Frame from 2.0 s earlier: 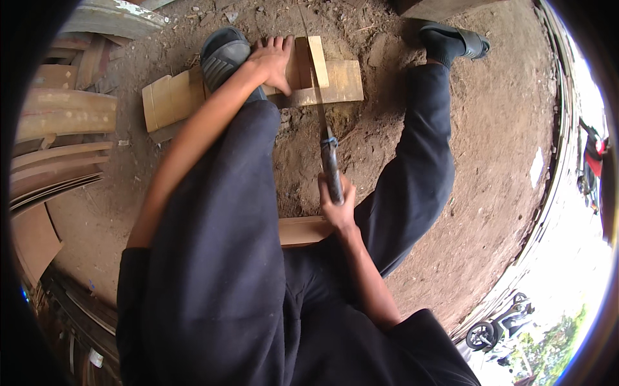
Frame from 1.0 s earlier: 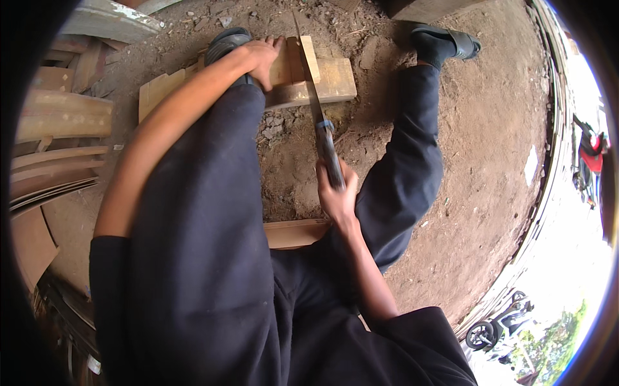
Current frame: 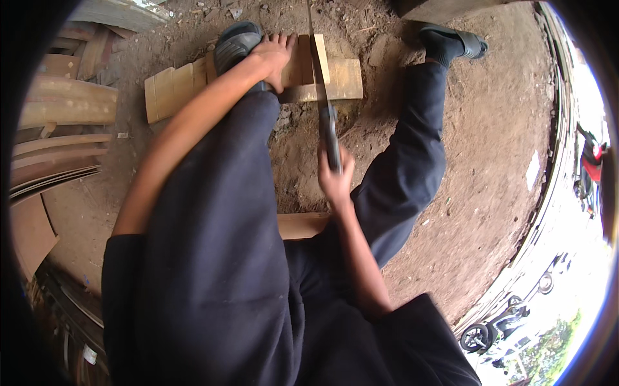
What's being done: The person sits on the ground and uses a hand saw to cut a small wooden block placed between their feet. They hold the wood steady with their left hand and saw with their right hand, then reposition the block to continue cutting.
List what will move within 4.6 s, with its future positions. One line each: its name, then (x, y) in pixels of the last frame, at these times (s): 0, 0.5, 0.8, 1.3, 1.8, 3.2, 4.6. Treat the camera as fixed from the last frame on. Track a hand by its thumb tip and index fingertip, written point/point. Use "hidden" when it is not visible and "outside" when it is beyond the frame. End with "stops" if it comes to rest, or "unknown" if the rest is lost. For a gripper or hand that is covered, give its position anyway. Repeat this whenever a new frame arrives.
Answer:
hand saw: (324, 99) (326, 136) (324, 98) (324, 131) (323, 112) (319, 97) (335, 143)
right hand: (321, 150)/(320, 153) (323, 179)/(321, 180) (320, 150)/(320, 154) (318, 177)/(319, 178) (319, 160)/(318, 165) (312, 146)/(314, 149) (334, 196)/(334, 199)

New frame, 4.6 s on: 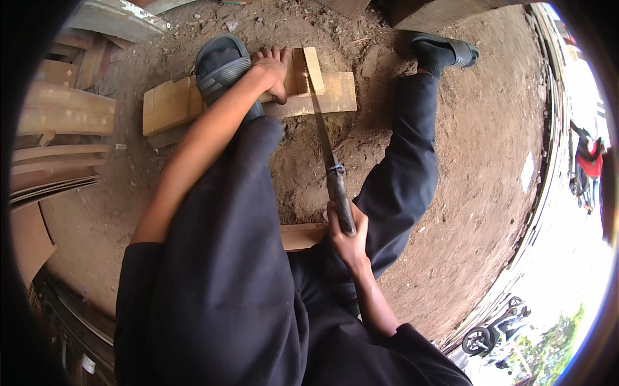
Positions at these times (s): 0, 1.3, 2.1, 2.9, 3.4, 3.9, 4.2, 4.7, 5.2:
hand saw: (330, 154) (329, 144) (324, 157) (322, 131) (327, 150) (322, 141) (322, 138) (328, 148) (326, 140)
right hand: (330, 206)/(330, 209) (329, 198)/(328, 199) (323, 201)/(323, 204) (323, 182)/(324, 188) (328, 200)/(328, 200) (323, 189)/(325, 195) (323, 188)/(323, 190) (329, 191)/(330, 196) (327, 189)/(327, 191)

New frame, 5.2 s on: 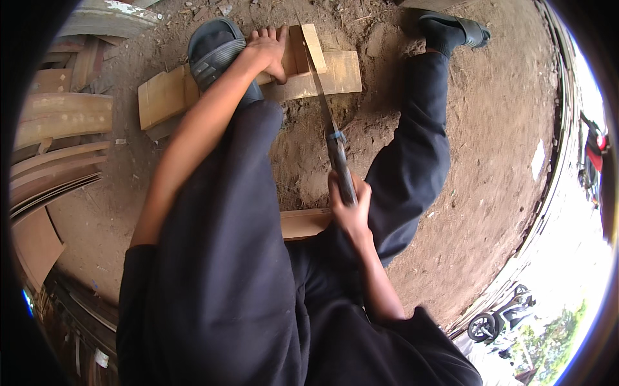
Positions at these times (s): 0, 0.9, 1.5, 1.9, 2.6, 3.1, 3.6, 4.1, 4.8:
hand saw: (330, 125) (326, 97) (333, 125) (320, 113) (335, 145) (336, 148) (368, 168) (373, 199) (384, 140)
pale grooved wooden board: (232, 73) (235, 71) (236, 69) (230, 70) (231, 69) (230, 70) (242, 65) (256, 61) (251, 71)
left hand: (278, 81)/(281, 26) (285, 91)/(286, 25) (284, 86)/(284, 22) (285, 84)/(281, 23) (289, 71)/(274, 30) (289, 71)/(273, 34) (295, 61)/(280, 41) (289, 64)/(305, 48) (290, 99)/(307, 42)
right hand: (331, 178)/(331, 180) (326, 151)/(326, 160) (332, 182)/(334, 192) (321, 169)/(324, 179) (338, 198)/(341, 205) (338, 206)/(342, 213) (371, 245)/(381, 254) (376, 270)/(380, 280) (376, 203)/(377, 209)

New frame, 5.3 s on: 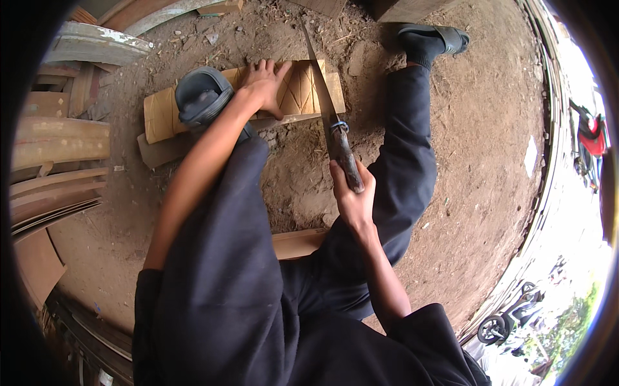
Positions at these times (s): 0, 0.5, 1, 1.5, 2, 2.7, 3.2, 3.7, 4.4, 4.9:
hand saw: (331, 118) (331, 108) (329, 101) (389, 95) (380, 122) (366, 116) (369, 119) (366, 115) (365, 118) (361, 114)
pale grooved wooden board: (237, 95) (238, 90) (241, 88) (227, 84) (233, 61) (227, 56) stops
grey-brown wooden beam: (244, 120) (244, 120) (244, 120) (244, 120) (244, 120) (237, 115) (242, 141) (236, 135) (227, 94) (228, 96)
left hand: (278, 119)/(287, 60) (282, 108)/(287, 47) (282, 110)/(287, 51) (223, 83)/(214, 51) (204, 83)/(192, 58) (245, 138)/(246, 87) (236, 154)/(243, 117) (253, 147)/(236, 104) (233, 133)/(221, 81) (233, 119)/(234, 68)
right hand: (335, 163)/(336, 172) (336, 156)/(334, 158) (336, 147)/(334, 153) (382, 149)/(382, 164) (358, 153)/(358, 160) (345, 150)/(348, 158) (349, 150)/(350, 162) (347, 150)/(348, 160) (343, 151)/(347, 161) (337, 151)/(341, 159)

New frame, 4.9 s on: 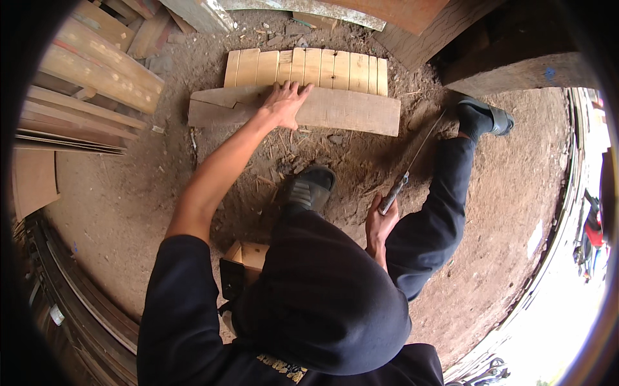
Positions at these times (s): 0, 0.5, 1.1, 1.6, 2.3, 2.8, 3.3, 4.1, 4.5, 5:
hand saw: (410, 168) (411, 169) (411, 172) (415, 178) (428, 185) (415, 176) (419, 179) (396, 175) (392, 165) (394, 157)
pale grooved wooden board: (307, 69) (313, 70) (311, 58) (310, 108) (316, 101) (306, 112) (309, 111) (305, 106) stops
grey-brown wooden beam: (295, 107) (301, 118) stops
left hand: (292, 131)/(309, 83) (321, 97)/(325, 54) (297, 84)/(316, 34) (300, 134)/(324, 81) (297, 118)/(321, 88) (287, 102)/(302, 92) (299, 141)/(328, 93) (284, 131)/(283, 78) (290, 129)/(291, 77) (290, 124)/(292, 75)
right hand: (380, 193)/(380, 201) (380, 194)/(379, 204) (381, 197)/(381, 210) (386, 198)/(382, 206) (400, 208)/(392, 215) (392, 207)/(387, 213) (394, 207)/(389, 215) (384, 224)/(383, 231) (382, 209)/(380, 216) (385, 201)/(383, 205)

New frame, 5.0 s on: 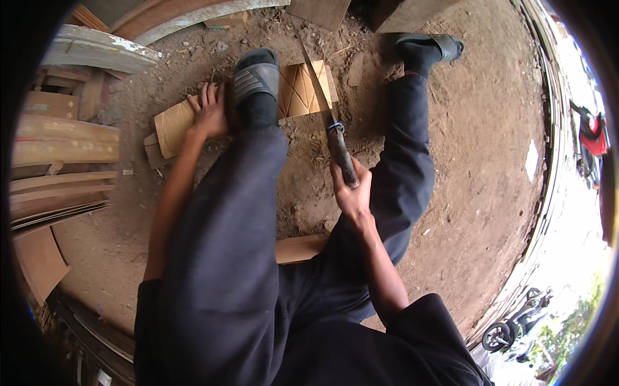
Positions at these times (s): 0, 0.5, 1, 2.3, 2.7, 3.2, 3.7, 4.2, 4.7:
hand saw: (329, 119) (328, 122) (329, 143) (330, 155) (322, 144) (327, 146) (322, 133) (329, 139) (325, 107)
left hand: (234, 124)/(218, 80) (225, 120)/(214, 82) (218, 115)/(220, 80) (230, 120)/(224, 81) (232, 121)/(230, 83) (223, 118)/(224, 86) (215, 125)/(215, 88) (217, 128)/(217, 91) unknown
right hand: (334, 165)/(335, 169) (334, 175)/(336, 180) (335, 196)/(336, 200) (331, 194)/(332, 206) (326, 180)/(326, 193) (329, 191)/(329, 196) (322, 183)/(324, 191) (333, 188)/(333, 192) (326, 155)/(327, 166)

